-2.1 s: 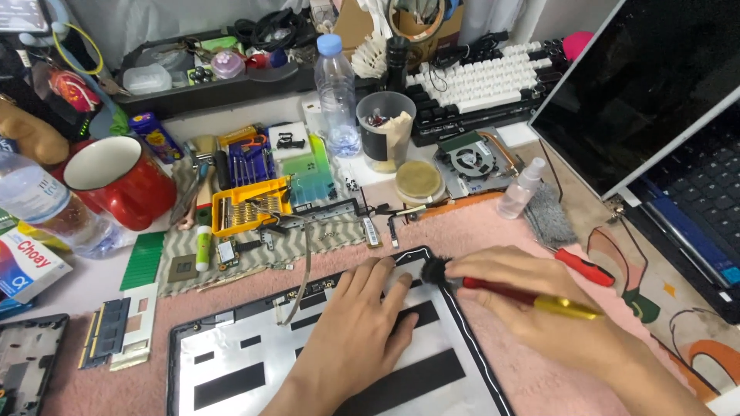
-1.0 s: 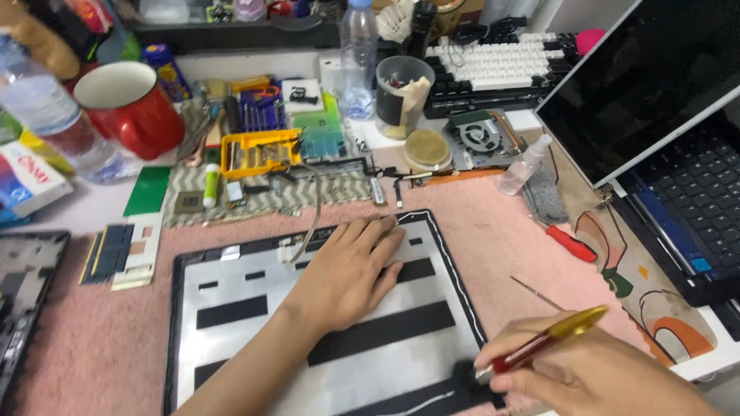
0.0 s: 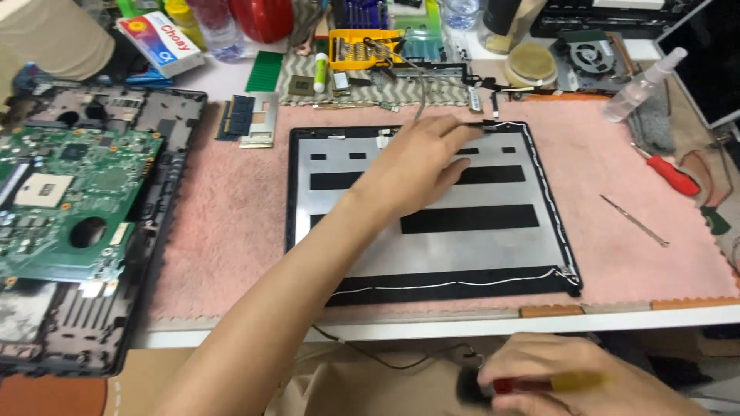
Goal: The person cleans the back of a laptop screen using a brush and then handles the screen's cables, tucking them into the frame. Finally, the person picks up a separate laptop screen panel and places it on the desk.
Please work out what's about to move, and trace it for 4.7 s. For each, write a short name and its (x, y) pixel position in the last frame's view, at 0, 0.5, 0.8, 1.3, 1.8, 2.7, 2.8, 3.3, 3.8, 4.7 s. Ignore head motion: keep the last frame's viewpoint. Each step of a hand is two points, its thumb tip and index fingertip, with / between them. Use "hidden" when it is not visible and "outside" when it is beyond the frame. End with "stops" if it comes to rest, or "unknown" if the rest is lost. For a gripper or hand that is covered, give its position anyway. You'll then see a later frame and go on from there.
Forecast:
red and gold brush with black bristles: (532, 385) (439, 377) (438, 375) (672, 226) (636, 183) (608, 158) stops
gray laptop display cable: (421, 95) (421, 95) (421, 95) (421, 95) (421, 95) (424, 96) (425, 84) (411, 154) (394, 221) (396, 281)
left hand: (464, 162)/(479, 132) (221, 201)/(243, 189) (220, 219)/(238, 202) (262, 220)/(267, 191) (276, 205)/(280, 197) (381, 157)/(383, 147) (381, 158)/(383, 147) (378, 133)/(375, 63) (317, 229)/(339, 231) (330, 346)/(313, 310)
right hand: (495, 402)/(483, 395) (390, 378)/(369, 353) (404, 378)/(391, 363) (673, 264)/(676, 276) (636, 208)/(662, 170) (447, 47)/(431, 40) (448, 39)/(448, 34) (432, 127)/(418, 111) (494, 227)/(490, 203) (505, 261)/(466, 264)

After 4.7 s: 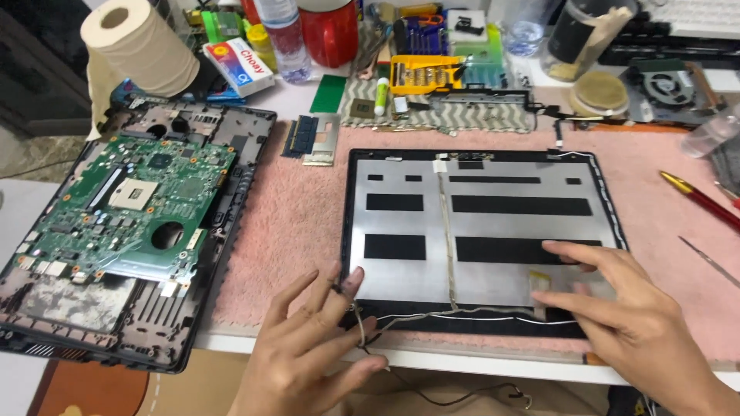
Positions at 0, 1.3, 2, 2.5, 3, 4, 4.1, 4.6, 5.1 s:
left hand: (389, 362)/(373, 325) (365, 313)/(353, 305) (360, 276)/(348, 279) (359, 301)/(357, 276) (362, 305)/(372, 285) (379, 320)/(383, 316) (380, 324)/(389, 319) (387, 315)/(388, 325) (376, 309)/(378, 309)
right hand: (573, 294)/(528, 293) (471, 360)/(449, 307) (497, 367)/(453, 312) (478, 334)/(452, 310) (503, 370)/(458, 317) (502, 314)/(464, 307) (500, 322)/(461, 309) (502, 332)/(468, 313) (484, 352)/(472, 333)

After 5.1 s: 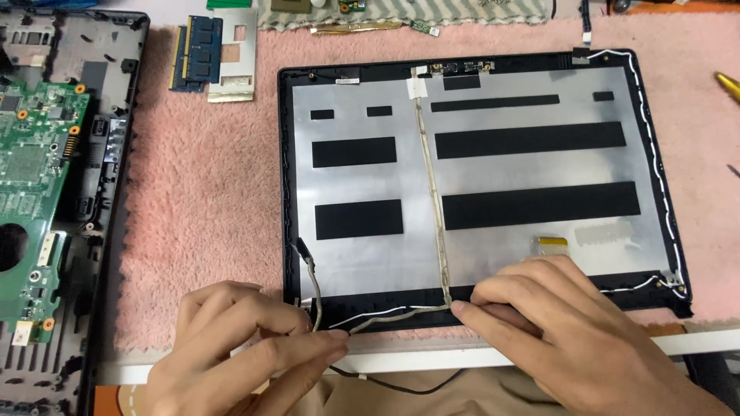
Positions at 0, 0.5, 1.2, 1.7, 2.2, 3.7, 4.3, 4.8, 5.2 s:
gray laptop display cable: (446, 294) (439, 292) (439, 291) (440, 286) (437, 292) (438, 281) (433, 285) (426, 285) (422, 285)
left hand: (335, 339)/(337, 339) (337, 330)/(337, 305) (400, 302)/(383, 302) (408, 319)/(381, 316) (393, 320)/(379, 320) (383, 301)/(367, 317) (329, 324)/(297, 333) (304, 316)/(298, 315) (300, 339)/(296, 336)
right hand: (482, 341)/(466, 314) (488, 336)/(443, 299) (498, 307)/(445, 306) (478, 334)/(444, 307) (465, 318)/(440, 312) (448, 330)/(413, 305) (440, 332)/(393, 318) (414, 363)/(382, 310) (406, 367)/(369, 306)

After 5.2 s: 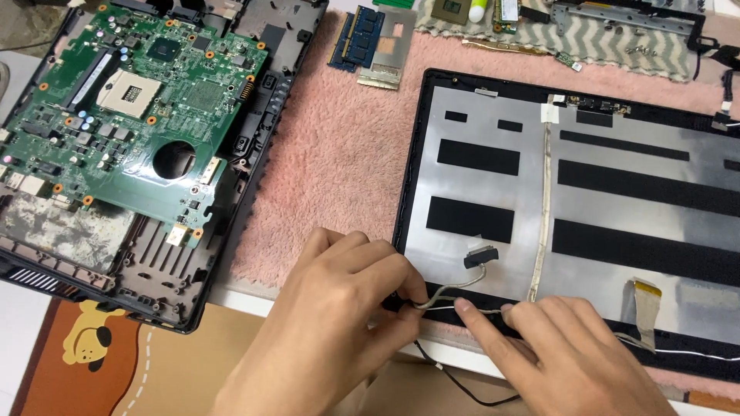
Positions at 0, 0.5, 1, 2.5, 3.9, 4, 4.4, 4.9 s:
gray laptop display cable: (533, 292) (537, 279) (540, 277) (529, 273) (521, 289) (520, 287) (516, 277) (519, 269)
left hand: (407, 309)/(410, 304) (410, 335)/(408, 343) (413, 347)/(414, 346) (363, 315)/(343, 309) (376, 306)/(385, 296) (375, 311)/(384, 310) (387, 314)/(372, 315) (399, 297)/(401, 272)
right hand: (488, 367)/(461, 301) (481, 370)/(459, 297) (487, 351)/(457, 301) (483, 349)/(435, 305) (466, 337)/(435, 297) (467, 345)/(434, 299) (465, 358)/(430, 291) (478, 334)/(432, 293)

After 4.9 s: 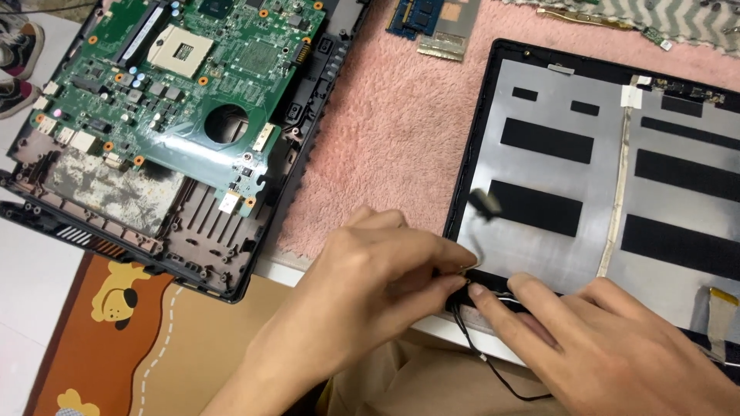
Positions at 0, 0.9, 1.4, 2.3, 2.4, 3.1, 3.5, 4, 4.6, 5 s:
gray laptop display cable: (602, 272) (605, 302) (619, 228) (610, 230) (609, 230) (602, 258) (605, 272) (605, 283) (621, 238) (620, 241)
left hand: (464, 290)/(470, 264) (497, 322)/(466, 312) (468, 332)/(472, 273) (448, 315)/(462, 288) (449, 312)/(464, 283) (463, 314)/(453, 287) (465, 308)/(454, 293) (465, 309)/(453, 289) (469, 322)/(458, 278) (466, 325)/(459, 276)
right hand: (538, 335)/(487, 288) (506, 346)/(538, 287) (498, 295)/(482, 278) (483, 316)/(484, 310) (483, 309)/(485, 301) (467, 306)/(471, 313) (487, 326)/(483, 324) (486, 349)/(483, 316) (507, 283)/(505, 283) (497, 299)/(499, 297)

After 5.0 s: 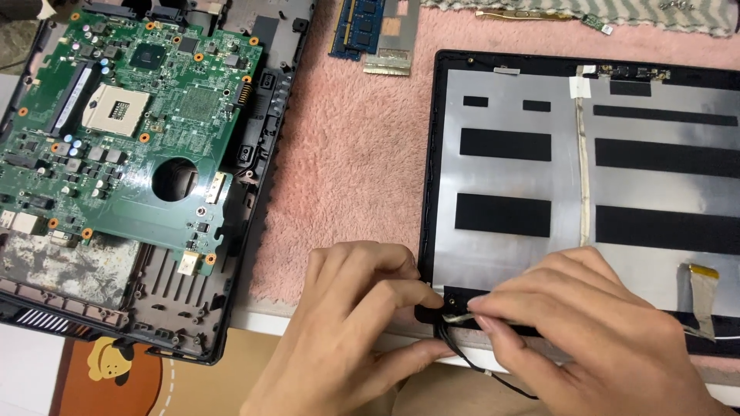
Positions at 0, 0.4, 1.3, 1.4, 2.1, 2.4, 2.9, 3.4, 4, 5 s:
gray laptop display cable: (585, 239) (581, 266) (603, 289) (606, 287) (601, 297) (614, 307) (608, 309) (613, 294) (598, 298) (596, 297)
left hand: (448, 348)/(434, 296) (445, 339)/(437, 315) (472, 331)/(446, 346) (471, 327)/(447, 353) (470, 339)/(462, 340) (474, 345)/(463, 327) outside/(547, 304) (580, 391)/(532, 318) (556, 374)/(534, 315) (615, 406)/(534, 314)
right hand: (476, 313)/(478, 312) (480, 332)/(467, 364) (492, 351)/(491, 330) (508, 347)/(496, 337) (515, 357)/(516, 337) (625, 371)/(626, 342) (739, 372)/outside (582, 356)/(587, 315) (565, 397)/(528, 363) (541, 360)/(533, 321)

